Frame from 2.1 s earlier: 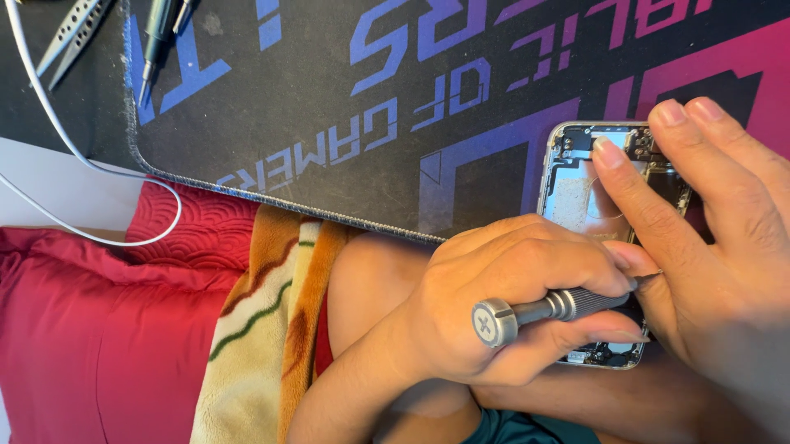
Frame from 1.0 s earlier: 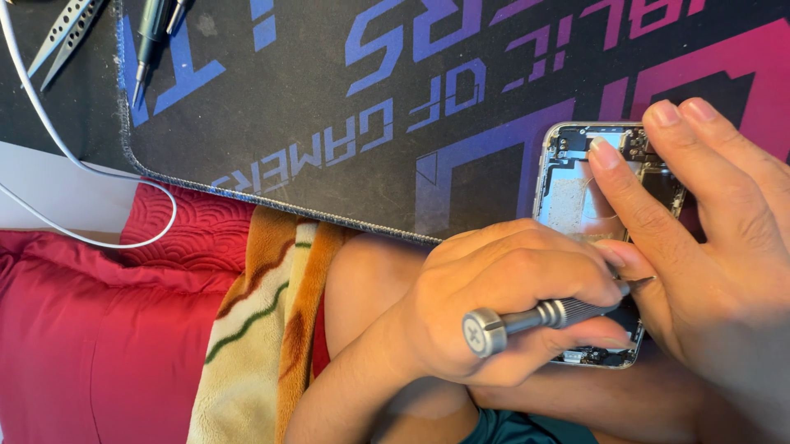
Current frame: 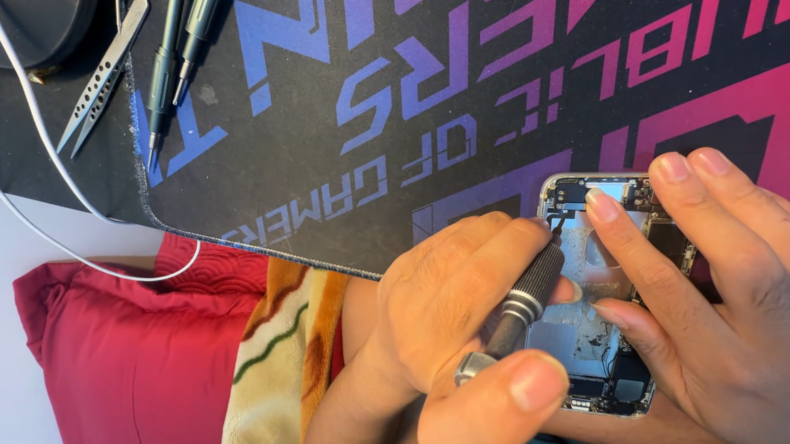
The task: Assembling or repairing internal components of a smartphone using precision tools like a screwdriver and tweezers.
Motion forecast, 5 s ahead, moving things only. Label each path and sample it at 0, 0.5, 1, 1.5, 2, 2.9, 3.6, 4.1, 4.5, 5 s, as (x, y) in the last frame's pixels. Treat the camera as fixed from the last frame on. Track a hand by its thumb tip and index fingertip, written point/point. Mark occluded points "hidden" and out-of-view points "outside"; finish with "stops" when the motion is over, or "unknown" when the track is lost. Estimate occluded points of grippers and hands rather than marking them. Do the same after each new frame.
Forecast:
silver precision screwdriver: (521, 306) (522, 298) (521, 297) (623, 262) (617, 289) (610, 241) (505, 241) outside outside (540, 286)
opened smartphone chassis: (599, 292) (600, 294) (598, 292) (591, 288) (593, 300) (589, 374) (597, 299) (607, 287) (616, 278) (616, 278)
left hand: (546, 302)/(548, 242) (547, 325)/(544, 258) (552, 302)/(535, 257) (603, 312)/(611, 194) (611, 272)/(752, 321) (601, 268)/(671, 307) (563, 267)/(547, 217) outside outside (644, 326)/(643, 284)
right hand: (616, 315)/(606, 205) (604, 317)/(605, 205) (603, 317)/(604, 202) (587, 267)/(614, 195) (592, 289)/(605, 202) (631, 261)/(616, 196) (591, 288)/(604, 200) (607, 314)/(689, 162) (627, 316)/(742, 182) (684, 275)/(697, 256)

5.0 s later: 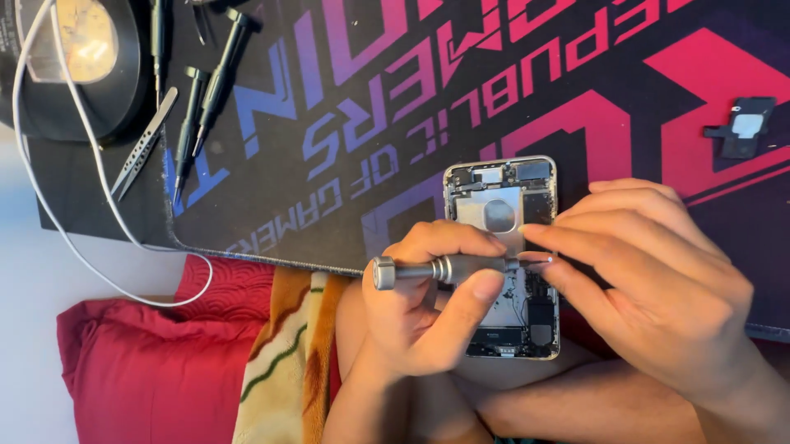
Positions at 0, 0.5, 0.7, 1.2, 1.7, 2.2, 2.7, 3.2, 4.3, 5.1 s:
silver precision screwdriver: (451, 269) (454, 274) (210, 320) (179, 143) stops
short dark green screwdriver: (188, 133) (188, 133) (188, 133) (183, 116) (179, 100) (176, 84) (93, 267) (231, 204) (439, 319) (374, 283)
long dark green screwdriver: (220, 81) (220, 81) (220, 81) (221, 68) (262, 88) (209, 67) stops
left hand: (488, 275)/(490, 249) (495, 283)/(496, 254) (280, 284)/(285, 256) (220, 100)/(184, 91) (252, 74)/(245, 57) (170, 99)/(165, 80) (73, 276)/(110, 259) (270, 193)/(181, 171) (470, 326)/(501, 295) (419, 267)/(438, 223)
right hand: (529, 244)/(532, 229) (536, 250)/(537, 245) (545, 261)/(542, 252) (542, 268)/(546, 263) (521, 270)/(542, 272) (521, 266)/(545, 270) (526, 263)/(550, 270) (518, 268)/(545, 269) (541, 273)/(528, 263) (503, 307)/(526, 233)

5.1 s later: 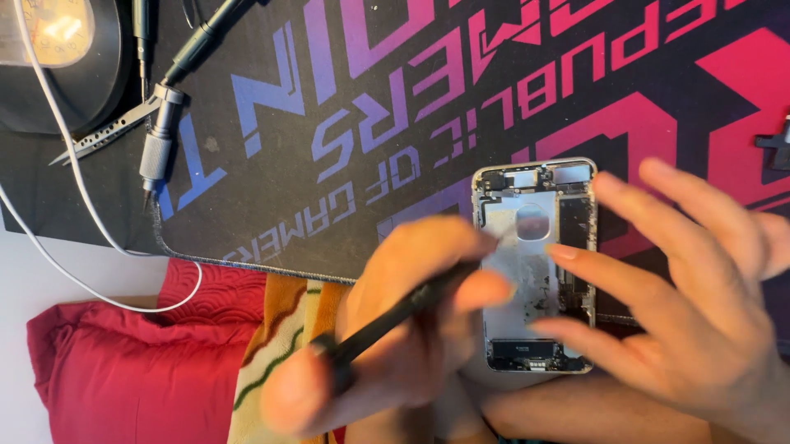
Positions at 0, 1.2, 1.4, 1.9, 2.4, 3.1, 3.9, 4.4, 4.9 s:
silver precision screwdriver: (158, 142) (158, 142) (158, 142) (158, 142) (158, 142) (158, 142) (158, 142) (158, 142) (148, 114)
short dark green screwdriver: (407, 308) (434, 273) (432, 276) (428, 277) (448, 276) (537, 250) (579, 236) (91, 264) (201, 138)
left hand: (473, 300)/(478, 240) (381, 289)/(497, 227) (381, 296)/(496, 232) (427, 259)/(486, 218) (466, 256)/(501, 219) (543, 314)/(534, 266) (532, 304)/(524, 267) (143, 207)/(87, 208) (171, 132)/(137, 123)
right hand: (538, 327)/(565, 248) (495, 338)/(514, 223) (491, 338)/(514, 218) (488, 334)/(513, 217) (496, 326)/(550, 237) (542, 271)/(541, 216) unknown

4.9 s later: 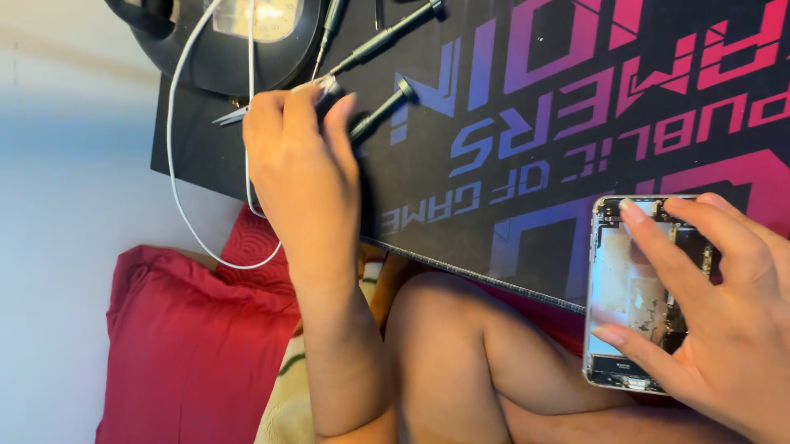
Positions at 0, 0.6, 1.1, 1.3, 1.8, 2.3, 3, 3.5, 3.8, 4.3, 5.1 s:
silver precision screwdriver: (323, 89) (476, 150) (505, 60) (494, 81) (594, 335) (603, 341) (599, 339) (586, 338) (576, 340) (577, 322) (598, 223)
opened smartphone chassis: (648, 294) (648, 292) (655, 291) (657, 290) (650, 277) stops
left hand: (341, 108)/(317, 95) (514, 139)/(484, 128) (551, 59)/(550, 32) (546, 78)/(549, 49) (624, 317)/(647, 319) (620, 320)/(655, 325) (604, 322)/(647, 323) (608, 334)/(633, 323) (606, 342)/(625, 331) (635, 331)/(621, 300) (619, 232)/(618, 223)
right hand: (601, 328)/(634, 218) (600, 312)/(647, 204) (623, 309)/(667, 203) (634, 307)/(675, 210) (678, 260)/(688, 258) (682, 262)/(678, 267) (683, 264)/(681, 270) (673, 276)/(678, 271) (676, 276)/(674, 269) (660, 277)/(680, 269) (677, 305)/(663, 276)

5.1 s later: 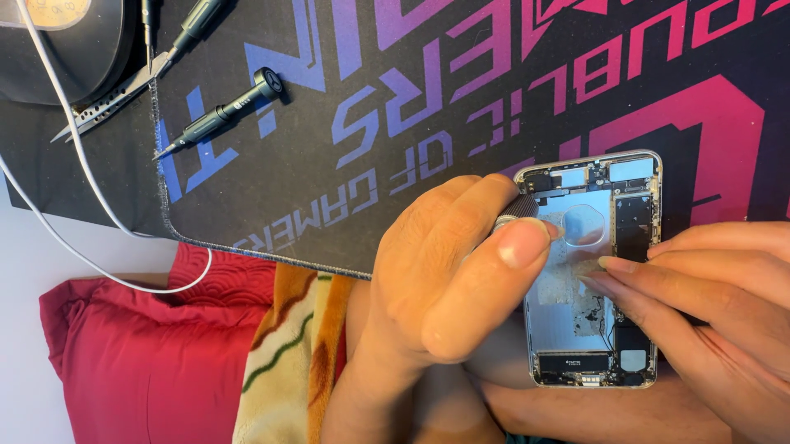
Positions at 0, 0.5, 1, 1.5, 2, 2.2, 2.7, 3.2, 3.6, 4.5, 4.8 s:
silver precision screwdriver: (516, 216) (534, 215) (553, 214) (573, 213) (533, 284) (517, 311) (564, 310) (564, 312) (531, 314) (559, 239) (566, 217)
left hand: (543, 223)/(512, 235) (557, 244)/(547, 260) (563, 271)/(551, 278) (539, 317)/(511, 317) (548, 241)/(515, 208) (520, 331)/(568, 277) (607, 313)/(536, 307) (615, 317)/(543, 311) (595, 329)/(486, 327) (548, 233)/(501, 228) (575, 271)/(579, 245)
right hand: (629, 293)/(610, 261) (619, 343)/(610, 272) (537, 388)/(600, 275) (558, 361)/(599, 262) (599, 290)/(609, 265) (609, 272)/(607, 274) (622, 263)/(608, 265) (615, 270)/(621, 273) (609, 279)/(613, 259) (614, 314)/(599, 280) (627, 316)/(605, 267)

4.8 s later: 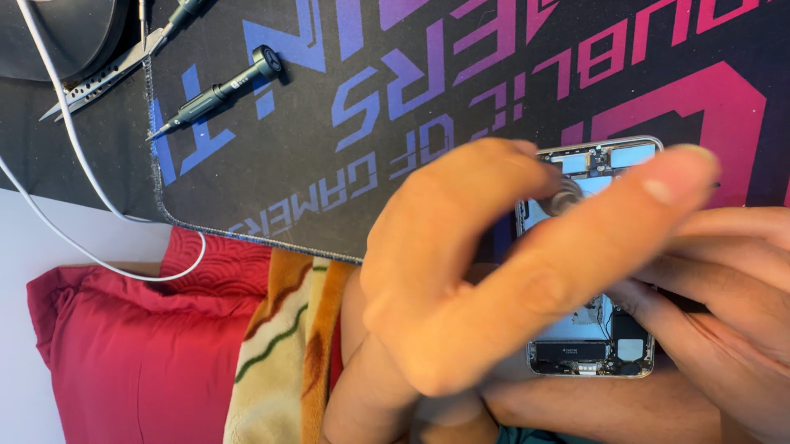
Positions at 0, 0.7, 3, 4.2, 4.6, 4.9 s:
silver precision screwdriver: (564, 200) (577, 193) (262, 102) stops
perforated metal tweezers: (101, 81) (101, 81) hidden (310, 217) (357, 231) (388, 231)
opened smartphone chassis: (590, 259) (590, 259) (595, 226) (587, 203) stops
left hand: (573, 249)/(579, 215) (607, 269)/(643, 234) (93, 138)/(87, 100) (334, 231)/(363, 201) (423, 227)/(412, 206) (460, 233)/(465, 193)
right hand: (624, 297)/(602, 248) (623, 286)/(600, 236) (684, 311)/(685, 154) (687, 274)/(700, 260) (665, 325)/(708, 257) (580, 283)/(640, 217)

